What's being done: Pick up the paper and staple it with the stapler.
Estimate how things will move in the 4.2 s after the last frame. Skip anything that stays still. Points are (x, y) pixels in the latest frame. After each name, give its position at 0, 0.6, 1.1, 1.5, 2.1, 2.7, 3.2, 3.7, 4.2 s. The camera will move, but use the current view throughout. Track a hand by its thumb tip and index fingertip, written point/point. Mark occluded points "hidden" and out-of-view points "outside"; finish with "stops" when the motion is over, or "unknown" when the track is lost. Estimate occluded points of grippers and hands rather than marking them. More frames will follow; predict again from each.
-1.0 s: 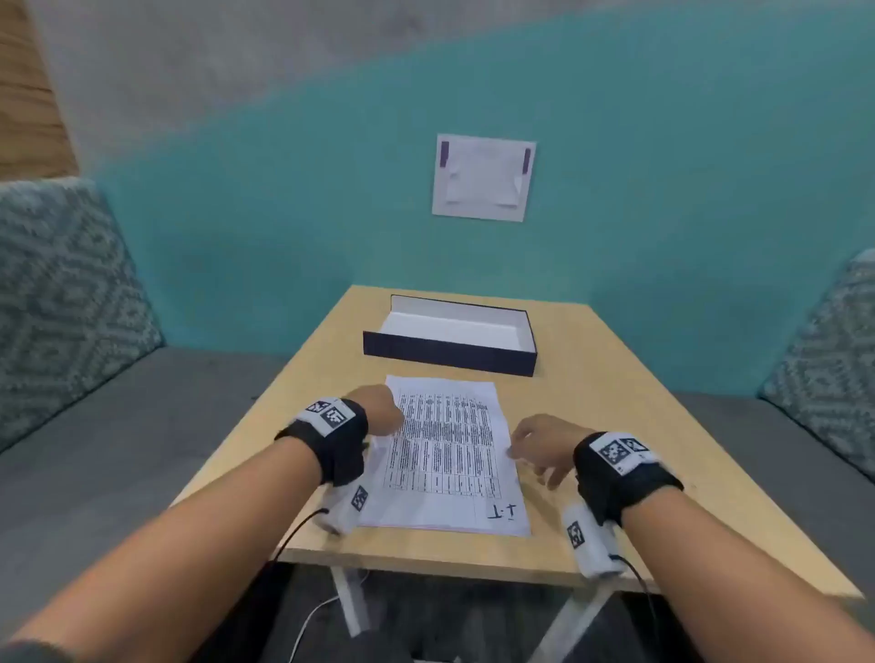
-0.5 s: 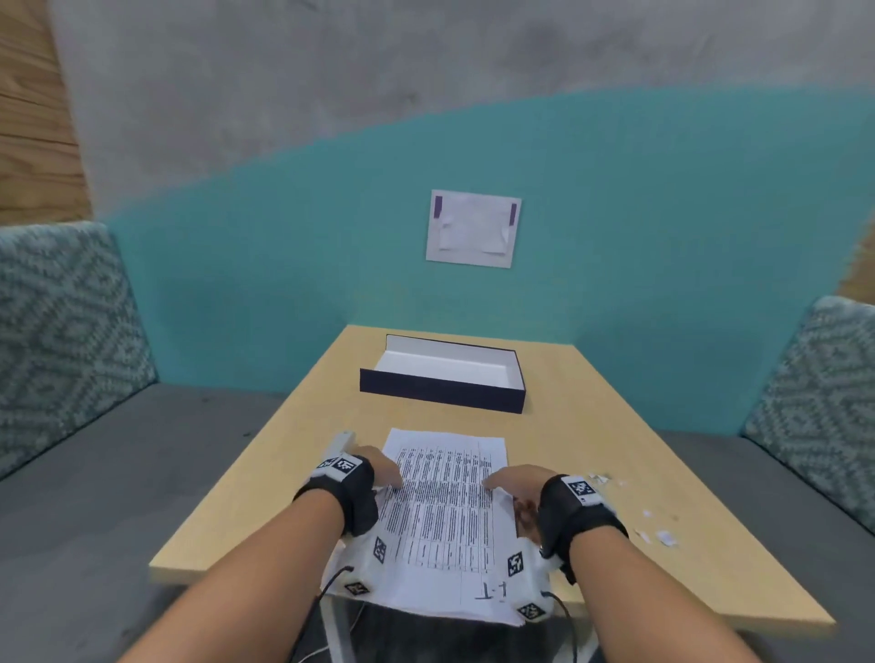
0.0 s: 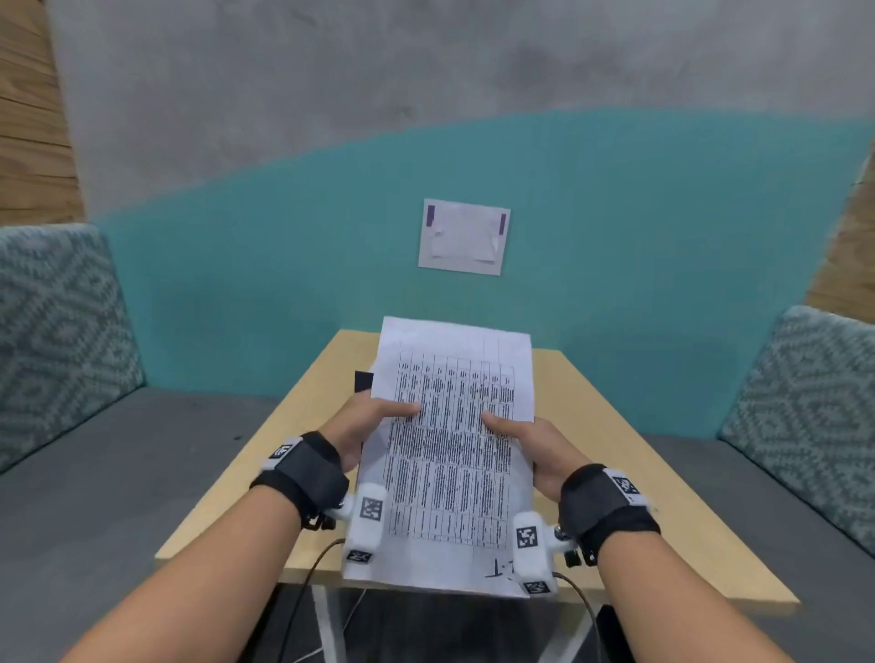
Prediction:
stack of printed white paper: (448, 454) (449, 397) (438, 383) (363, 300) (332, 301) (400, 369) (421, 388) (436, 390) (445, 394)
light grey stapler: (346, 441) (346, 441) (346, 441) (346, 441) (355, 440) (510, 284) (506, 259) (559, 286) (565, 295)
left hand: (424, 414)/(423, 408) (423, 358)/(418, 354) (402, 395)/(400, 384) (328, 315)/(329, 307) (294, 314)/(291, 320) (368, 361)/(356, 371) (394, 374)/(373, 377) (399, 375)/(412, 360) (403, 377)/(415, 369)
right hand: (473, 420)/(481, 417) (478, 376)/(480, 382) (458, 389)/(465, 384) (424, 399)/(425, 402) (355, 432)/(358, 452) (489, 274)/(505, 275) (478, 250)/(495, 245) (564, 247)/(558, 268) (567, 264)/(562, 282)

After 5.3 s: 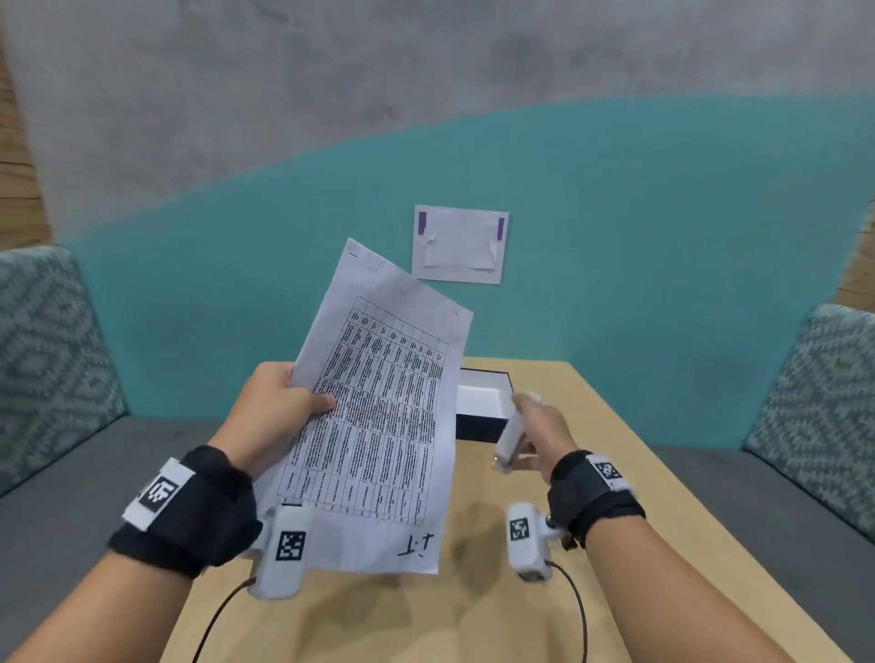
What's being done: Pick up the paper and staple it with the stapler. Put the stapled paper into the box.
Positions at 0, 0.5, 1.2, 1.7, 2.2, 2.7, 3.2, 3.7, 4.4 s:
stack of printed white paper: (379, 414) (369, 372) (353, 318) (417, 361) (437, 377) (432, 390) (440, 395) stops
light grey stapler: (513, 435) (438, 553) stops
shallow navy box with white interior: (481, 405) (481, 405) (481, 405) (481, 405) (481, 405) (481, 405) (481, 405) (444, 377) (447, 402)
left hand: (327, 407)/(330, 405) (333, 376)/(316, 377) (347, 337)/(313, 335) (336, 355)/(327, 345) (359, 373)/(358, 372) (365, 380)/(365, 386) (378, 387)/(365, 396) (390, 413)/(378, 425) (406, 421)/(404, 433)
right hand: (514, 398)/(516, 411) (428, 510)/(445, 509) (492, 386)/(440, 404) (486, 420)/(498, 395) (501, 403)/(503, 393) (491, 395)/(495, 392) (491, 386)/(498, 375) (491, 411)/(501, 423) (521, 416)/(519, 422)

